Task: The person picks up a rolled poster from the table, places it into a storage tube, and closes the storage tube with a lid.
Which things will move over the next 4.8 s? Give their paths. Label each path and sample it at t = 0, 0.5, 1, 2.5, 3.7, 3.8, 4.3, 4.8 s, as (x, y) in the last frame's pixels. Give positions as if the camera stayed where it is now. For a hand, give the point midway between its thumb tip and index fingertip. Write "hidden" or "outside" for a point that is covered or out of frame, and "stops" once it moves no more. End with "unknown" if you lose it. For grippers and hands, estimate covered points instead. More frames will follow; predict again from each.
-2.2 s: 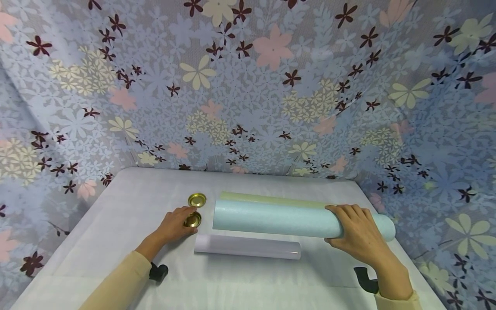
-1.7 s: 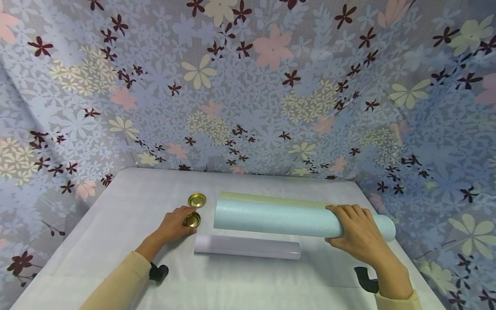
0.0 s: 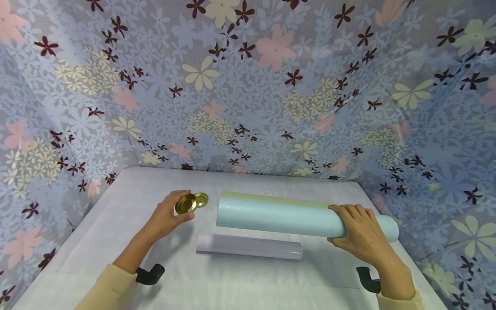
gold metal lid: (185, 204) (186, 204) (186, 204) (198, 208) (208, 213) (208, 214) (209, 217) (209, 219)
left hand: (199, 203) (200, 202) (200, 201) (205, 208) (216, 212) stops

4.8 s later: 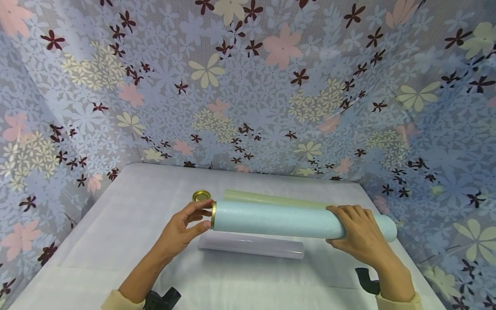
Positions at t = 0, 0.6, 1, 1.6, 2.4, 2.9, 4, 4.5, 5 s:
light blue storage tube: (304, 222) (307, 223) (308, 224) (309, 225) (306, 224) (306, 223) (311, 250) (311, 270) (311, 283)
left hand: (218, 211) (222, 212) (225, 213) (226, 213) (222, 211) (220, 211) (247, 245) (248, 262) (248, 272)
right hand: (333, 224) (334, 224) (336, 226) (336, 227) (335, 225) (335, 225) (340, 252) (339, 271) (337, 283)

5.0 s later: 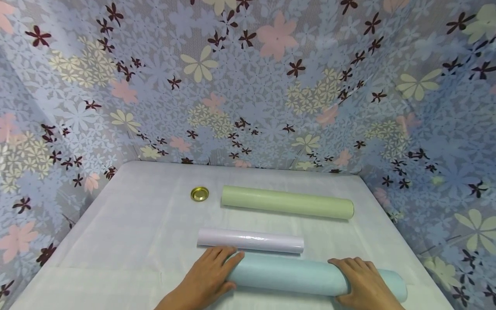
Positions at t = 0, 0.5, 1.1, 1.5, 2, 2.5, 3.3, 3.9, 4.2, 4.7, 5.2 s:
left hand: (246, 268) (246, 272) (243, 270) (242, 270) (238, 255) (228, 238) (232, 232) (236, 236) (239, 237) stops
right hand: (336, 277) (335, 279) (337, 275) (337, 260) (328, 236) (322, 210) (312, 200) (306, 204) stops

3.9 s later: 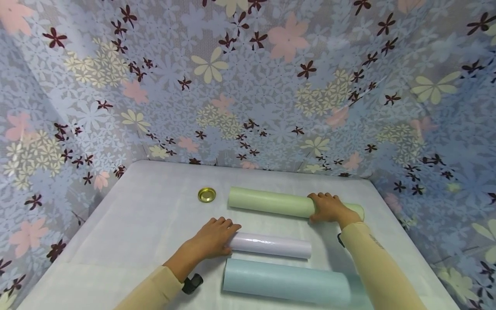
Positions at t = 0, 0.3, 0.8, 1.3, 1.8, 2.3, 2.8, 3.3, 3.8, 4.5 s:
light green storage tube: (295, 206) (295, 206) (295, 206) (295, 206) (295, 206) (295, 206) (295, 206) (296, 206) (298, 208) (305, 205)
rolled white poster: (257, 245) (257, 245) (257, 245) (257, 245) (258, 245) (256, 244) (254, 243) (252, 241) (249, 239) (242, 229)
left hand: (243, 239) (245, 240) (248, 242) (249, 241) (249, 241) (247, 241) (245, 240) (243, 238) (239, 236) (230, 228)
right hand: (314, 207) (313, 208) (313, 209) (314, 209) (314, 208) (314, 209) (314, 209) (314, 209) (316, 210) (325, 207)

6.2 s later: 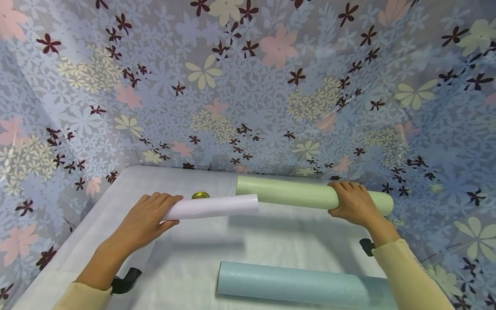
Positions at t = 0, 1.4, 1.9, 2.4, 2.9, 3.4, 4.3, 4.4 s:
rolled white poster: (200, 208) (178, 200) (173, 199) (171, 196) (172, 195) (182, 197) (195, 198) (198, 198)
left hand: (188, 211) (164, 204) (161, 201) (160, 200) (162, 200) (168, 201) (181, 200) (184, 200)

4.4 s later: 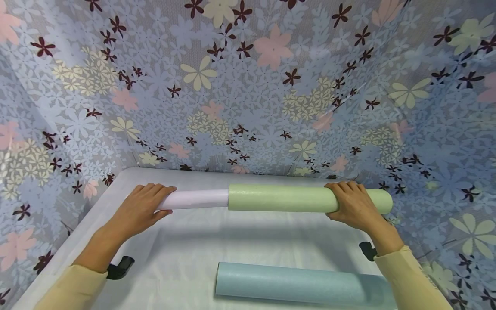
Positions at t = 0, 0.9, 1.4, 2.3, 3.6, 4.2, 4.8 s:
light green storage tube: (309, 200) (304, 201) stops
rolled white poster: (195, 199) (206, 200) (210, 200) (211, 199) (210, 198) stops
left hand: (181, 201) (199, 201) (208, 201) (219, 199) (217, 198) (199, 194) (187, 193)

